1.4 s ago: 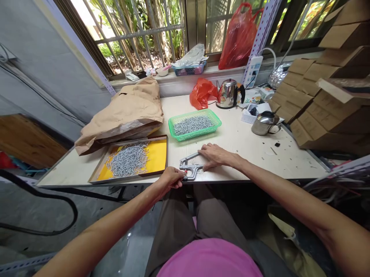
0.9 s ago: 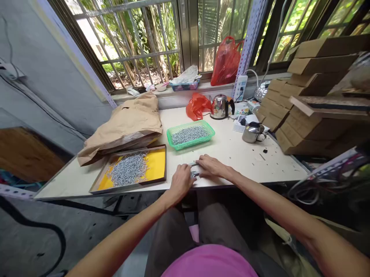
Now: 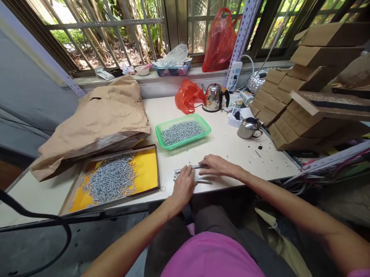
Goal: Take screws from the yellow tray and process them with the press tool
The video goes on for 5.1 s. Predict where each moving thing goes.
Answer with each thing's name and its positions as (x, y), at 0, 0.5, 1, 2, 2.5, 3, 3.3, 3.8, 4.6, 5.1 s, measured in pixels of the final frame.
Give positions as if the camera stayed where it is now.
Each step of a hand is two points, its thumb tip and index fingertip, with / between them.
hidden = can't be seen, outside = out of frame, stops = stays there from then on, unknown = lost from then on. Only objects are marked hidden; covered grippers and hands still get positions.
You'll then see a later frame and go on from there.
metal press pliers: (194, 172) (178, 178) (178, 172) (175, 175) (188, 175) (187, 173) (188, 173) (189, 174) (188, 177) (199, 176)
small silver screw: hidden hidden hidden hidden (165, 172) (180, 181) (181, 182) (182, 185) hidden hidden
left hand: (195, 181)/(198, 173) (214, 200)/(210, 183) (216, 202)/(209, 180) (132, 169)/(134, 172) (163, 170)/(163, 174) (183, 179)/(179, 186) (185, 181)/(178, 188) (188, 184)/(180, 190) (187, 186)/(184, 187) (201, 187)/(197, 170)
right hand: (200, 174)/(201, 169) (190, 168)/(189, 169) (178, 192)/(175, 196) (155, 135)/(143, 123) (200, 179)/(196, 177) (202, 178)/(198, 179) (203, 177)/(200, 179) (202, 183)/(196, 161) (201, 182)/(196, 167) (205, 184)/(198, 170)

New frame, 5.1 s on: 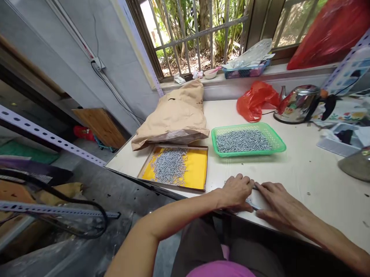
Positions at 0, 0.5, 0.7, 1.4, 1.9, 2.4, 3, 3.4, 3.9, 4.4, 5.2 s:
metal press pliers: (253, 195) (245, 197) (249, 203) (235, 188) (242, 180) (237, 195) (238, 193) (238, 190) (239, 189) (242, 189) (238, 189)
small silver screw: hidden hidden hidden hidden hidden hidden hidden (225, 188) (229, 197) stops
left hand: (255, 210)/(253, 187) (258, 209)/(249, 200) (258, 211)/(251, 197) (270, 222)/(269, 205) (270, 234)/(269, 211) (219, 188)/(222, 185) (188, 155)/(187, 158) (224, 186)/(222, 188) (234, 197)/(226, 200) (238, 200)/(227, 202) (235, 200)/(225, 202)
right hand: (259, 208)/(254, 188) (257, 208)/(258, 208) (259, 211)/(256, 200) (256, 176)/(254, 177) (228, 197)/(229, 200) (231, 153)/(231, 155) (255, 201)/(248, 196) (258, 203)/(255, 205) (260, 203)/(257, 205) (263, 203)/(257, 204) (252, 204)/(248, 174)

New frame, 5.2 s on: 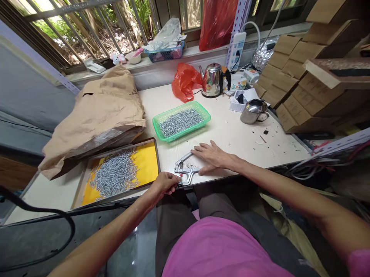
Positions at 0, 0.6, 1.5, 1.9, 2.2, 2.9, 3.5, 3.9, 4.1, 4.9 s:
metal press pliers: (186, 168) (187, 168) (197, 166) (185, 167) (185, 170) (180, 162) (175, 176) stops
left hand: (185, 178)/(179, 184) (184, 175)/(182, 173) (198, 168)/(196, 164) (207, 179)/(206, 167) (216, 186)/(212, 170) (218, 198)/(210, 172) (139, 159)/(143, 158) (134, 156)/(137, 156) (137, 158)/(139, 158) (130, 173)/(130, 172)
right hand: (199, 174)/(191, 152) (200, 172)/(193, 156) (202, 168)/(203, 166) (203, 156)/(201, 152) (197, 148)/(197, 147) (173, 181)/(176, 185) (178, 124)/(176, 124) (184, 158)/(179, 159) (162, 159)/(161, 160) (131, 164)/(133, 168)

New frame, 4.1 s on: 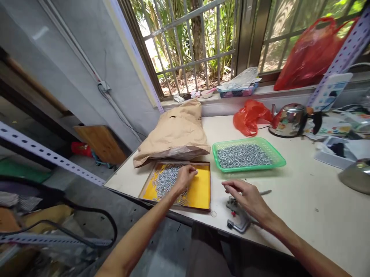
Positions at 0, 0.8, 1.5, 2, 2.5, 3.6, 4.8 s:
metal press pliers: (239, 214) (239, 214) (248, 207) (253, 204) (255, 205) (250, 206) (263, 206)
small silver screw: hidden (192, 183) (235, 209) (243, 213) (246, 216) hidden hidden
left hand: (196, 172)/(196, 172) (194, 185)/(191, 183) (237, 211)/(234, 212) (250, 218)/(238, 220) (258, 224)/(240, 222) unknown
right hand: (227, 185)/(223, 185) (194, 176)/(194, 180) (264, 221)/(259, 216) (273, 217)/(270, 218) (277, 218)/(273, 218) (264, 217)/(262, 196) (275, 210)/(275, 208)

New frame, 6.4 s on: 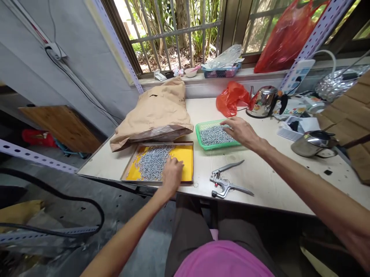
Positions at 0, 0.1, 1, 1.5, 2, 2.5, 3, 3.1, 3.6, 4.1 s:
metal press pliers: (224, 182) (224, 182) (223, 177) (224, 178) (224, 178) (225, 178) (227, 178) (227, 179) (239, 178) (238, 174)
left hand: (184, 168)/(185, 168) (178, 165)/(178, 167) (221, 184)/(216, 188) (220, 188)/(213, 190) (224, 188)/(214, 192) (223, 188)/(213, 191) (224, 187)/(213, 191) (222, 186)/(213, 191) (234, 186)/(238, 175) (237, 181)/(235, 174)
right hand: (223, 129)/(219, 126) (224, 136)/(220, 132) (236, 186)/(235, 187) (237, 186)/(236, 187) (236, 191)/(230, 163) (235, 188)/(232, 168) (237, 189)/(238, 173) (237, 188)/(239, 175) (240, 192)/(238, 175) (240, 181)/(240, 175)

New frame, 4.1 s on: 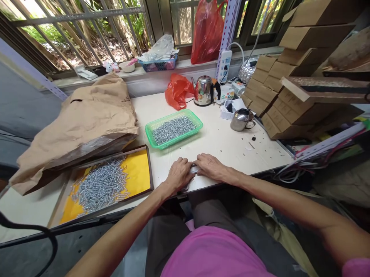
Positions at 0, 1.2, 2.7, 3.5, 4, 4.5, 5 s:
metal press pliers: (192, 168) (173, 185) (183, 162) (181, 174) (182, 172) (182, 175) (181, 176)
left hand: (195, 174)/(193, 167) (212, 196)/(207, 180) (129, 179)/(132, 181) (178, 183)/(174, 190) (183, 185)/(173, 193) (181, 187)/(175, 192) (179, 186)/(173, 193)
right hand: (198, 172)/(197, 167) (177, 181)/(174, 181) (137, 195)/(129, 190) (197, 177)/(196, 180) (199, 176)/(197, 179) (195, 181)/(189, 161) (196, 179)/(192, 162)

